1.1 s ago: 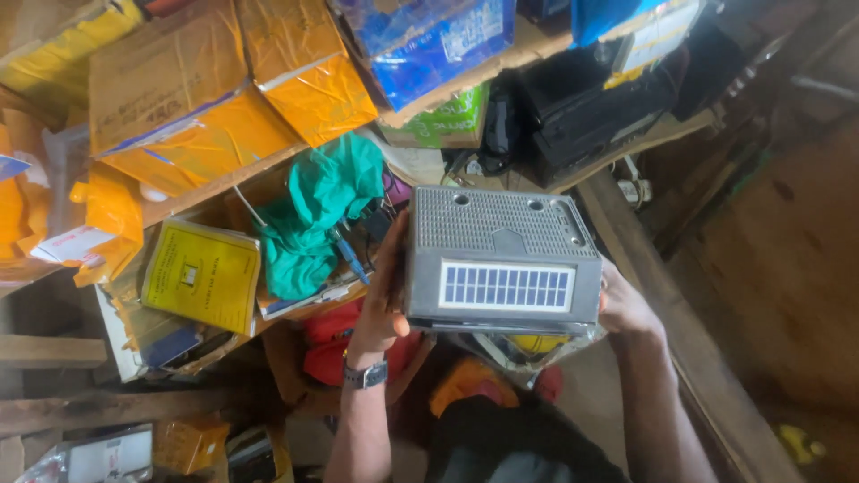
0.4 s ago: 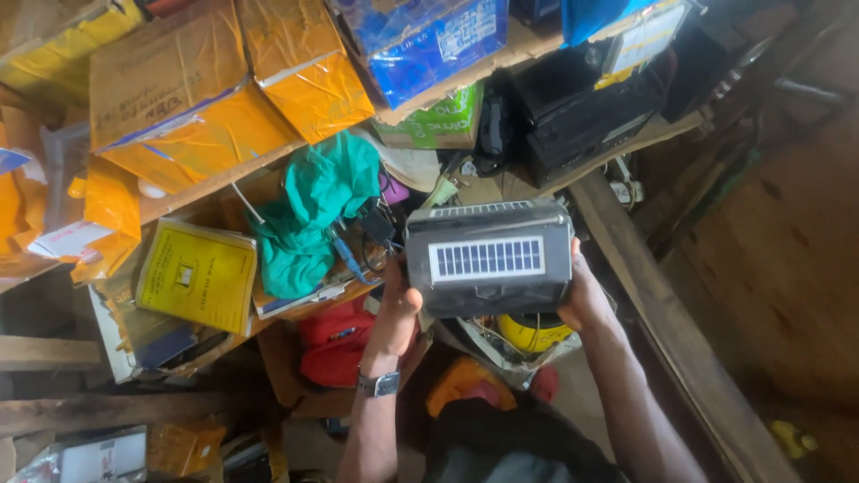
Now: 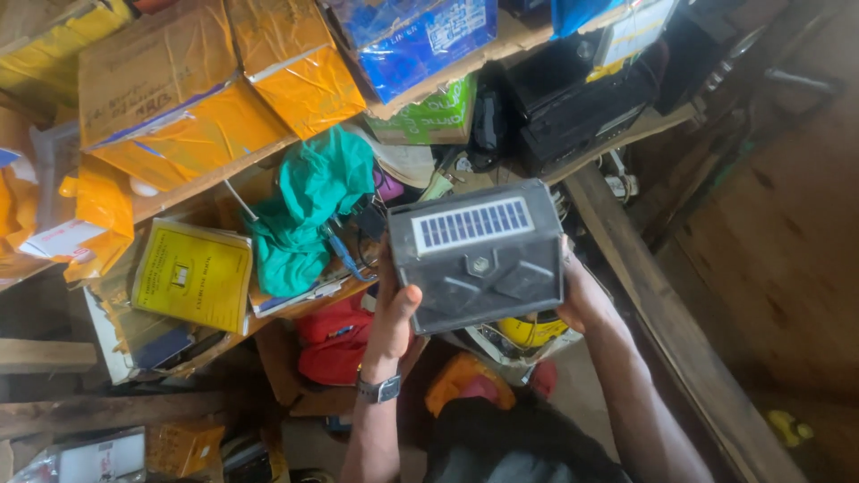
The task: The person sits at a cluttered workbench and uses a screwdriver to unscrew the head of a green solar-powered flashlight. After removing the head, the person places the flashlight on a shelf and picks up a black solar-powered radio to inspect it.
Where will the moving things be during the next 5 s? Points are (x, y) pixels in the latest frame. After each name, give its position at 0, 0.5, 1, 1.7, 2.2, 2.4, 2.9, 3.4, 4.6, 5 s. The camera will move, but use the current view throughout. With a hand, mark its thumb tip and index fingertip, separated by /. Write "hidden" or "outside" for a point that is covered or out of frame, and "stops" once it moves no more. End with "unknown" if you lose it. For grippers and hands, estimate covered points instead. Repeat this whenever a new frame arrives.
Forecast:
black solar-powered radio: (476, 258) (475, 262) (479, 263) (462, 282) (464, 309) (467, 306) (453, 318) (410, 342) (802, 319) outside
left hand: (428, 286)/(393, 226) (416, 287)/(395, 234) (425, 309)/(397, 231) (404, 289)/(395, 245) (416, 324)/(409, 283) (422, 321)/(410, 280) (407, 346)/(397, 291) (355, 354)/(355, 305) (655, 313)/(676, 304) (822, 324)/outside
right hand: (554, 231)/(515, 235) (550, 231)/(509, 243) (554, 231)/(509, 234) (524, 293)/(497, 257) (502, 322)/(508, 277) (505, 312)/(511, 269) (497, 343)/(500, 285) (481, 361)/(469, 312) outside outside

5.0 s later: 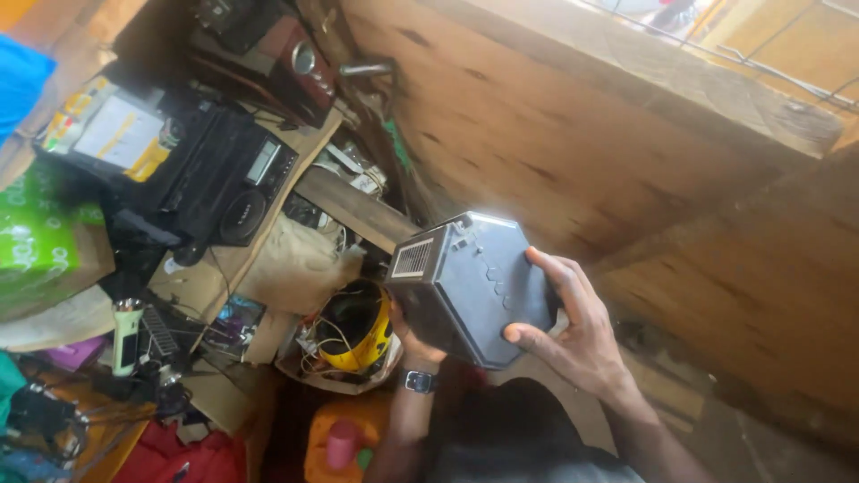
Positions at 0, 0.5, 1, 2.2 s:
black solar-powered radio: (471, 288) (427, 301) (314, 360) (249, 347)
left hand: (393, 305)/(433, 267) (355, 321)/(380, 301) (283, 401)/(270, 372) (259, 403)/(200, 369)
right hand: (509, 336)/(532, 253) (469, 340)/(482, 253) (362, 300)/(354, 296) (276, 285)/(263, 326)

